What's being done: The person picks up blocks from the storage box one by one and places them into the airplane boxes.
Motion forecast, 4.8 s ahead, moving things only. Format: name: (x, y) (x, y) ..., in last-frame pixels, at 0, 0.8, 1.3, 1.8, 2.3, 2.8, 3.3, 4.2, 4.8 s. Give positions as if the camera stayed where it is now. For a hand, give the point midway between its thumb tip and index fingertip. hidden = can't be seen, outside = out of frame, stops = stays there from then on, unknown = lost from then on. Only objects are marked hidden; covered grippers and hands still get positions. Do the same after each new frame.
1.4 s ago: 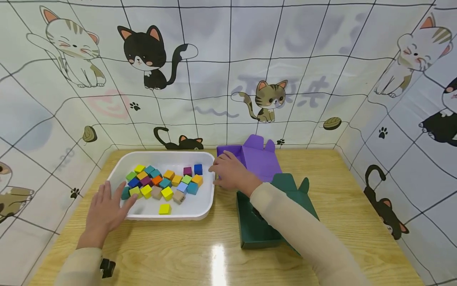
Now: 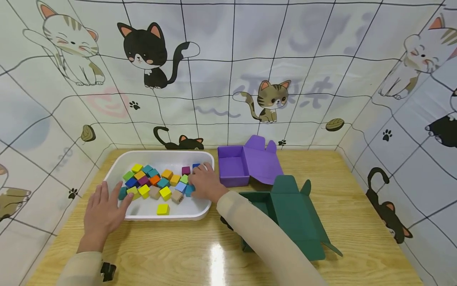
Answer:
teal wooden cube: (189, 190) (197, 182) (220, 159) (225, 153) (220, 154) (218, 153) (224, 156) stops
right hand: (194, 190) (201, 182) (222, 159) (228, 156) (226, 157) (228, 157) (225, 156) (198, 177) (204, 168)

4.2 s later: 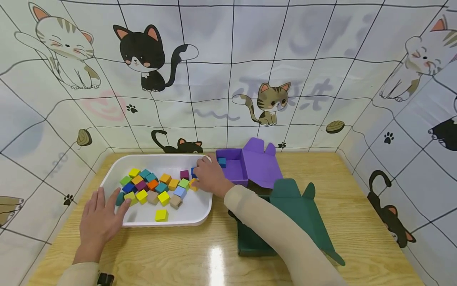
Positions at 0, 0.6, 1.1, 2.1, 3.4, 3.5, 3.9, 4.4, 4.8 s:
purple cardboard mailer box: (246, 167) (246, 167) (246, 167) (247, 170) (261, 178) (261, 183) stops
right hand: (197, 181) (204, 171) (236, 163) (240, 170) (251, 180) stops

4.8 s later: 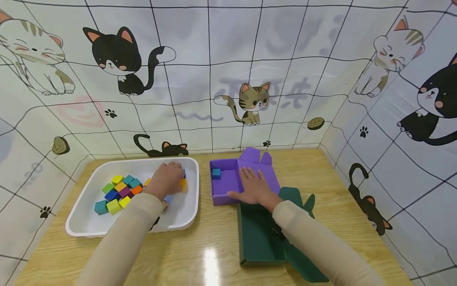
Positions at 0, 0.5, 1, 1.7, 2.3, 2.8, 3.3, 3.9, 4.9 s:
orange wooden cube: (184, 184) (199, 170) (219, 171) (219, 177) stops
left hand: (183, 183) (201, 171) (221, 172) (222, 177) (222, 175) (196, 163) (183, 172) (185, 175) (185, 178)

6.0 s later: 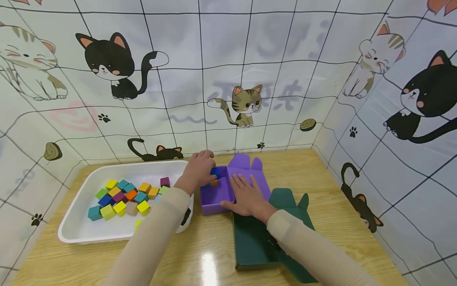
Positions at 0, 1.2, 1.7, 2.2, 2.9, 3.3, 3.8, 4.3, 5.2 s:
magenta wooden cube: (165, 182) (165, 182) (165, 182) (165, 182) (165, 182) (166, 181) (166, 178) (183, 171) (204, 184)
left hand: (218, 173) (225, 174) (214, 170) (177, 172) (165, 182) (164, 182) (164, 180) (182, 172) (202, 186)

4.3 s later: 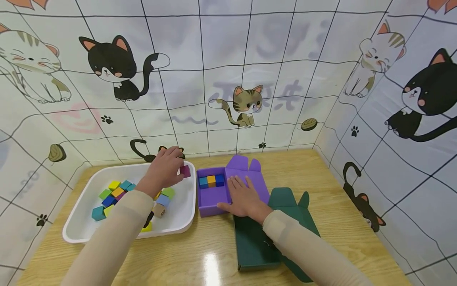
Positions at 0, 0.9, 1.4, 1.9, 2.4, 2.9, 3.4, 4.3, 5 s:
magenta wooden cube: (185, 172) (206, 184) (205, 184) (206, 187) stops
left hand: (184, 172) (204, 187) (204, 187) (204, 186) (196, 176) (169, 181) (171, 189) stops

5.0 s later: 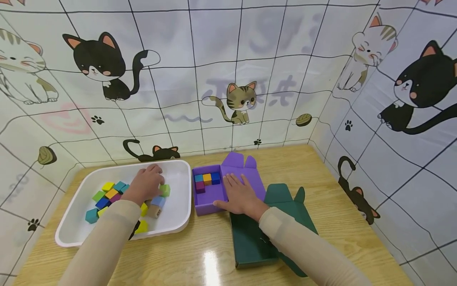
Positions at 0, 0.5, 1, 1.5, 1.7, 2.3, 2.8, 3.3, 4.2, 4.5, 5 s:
light green wooden cube: (165, 190) (165, 189) (169, 178) (192, 174) (200, 174) (210, 183) stops
left hand: (166, 190) (164, 188) (169, 179) (192, 175) (200, 176) (210, 186) (209, 185) (208, 182) (176, 176) (160, 184) (151, 195)

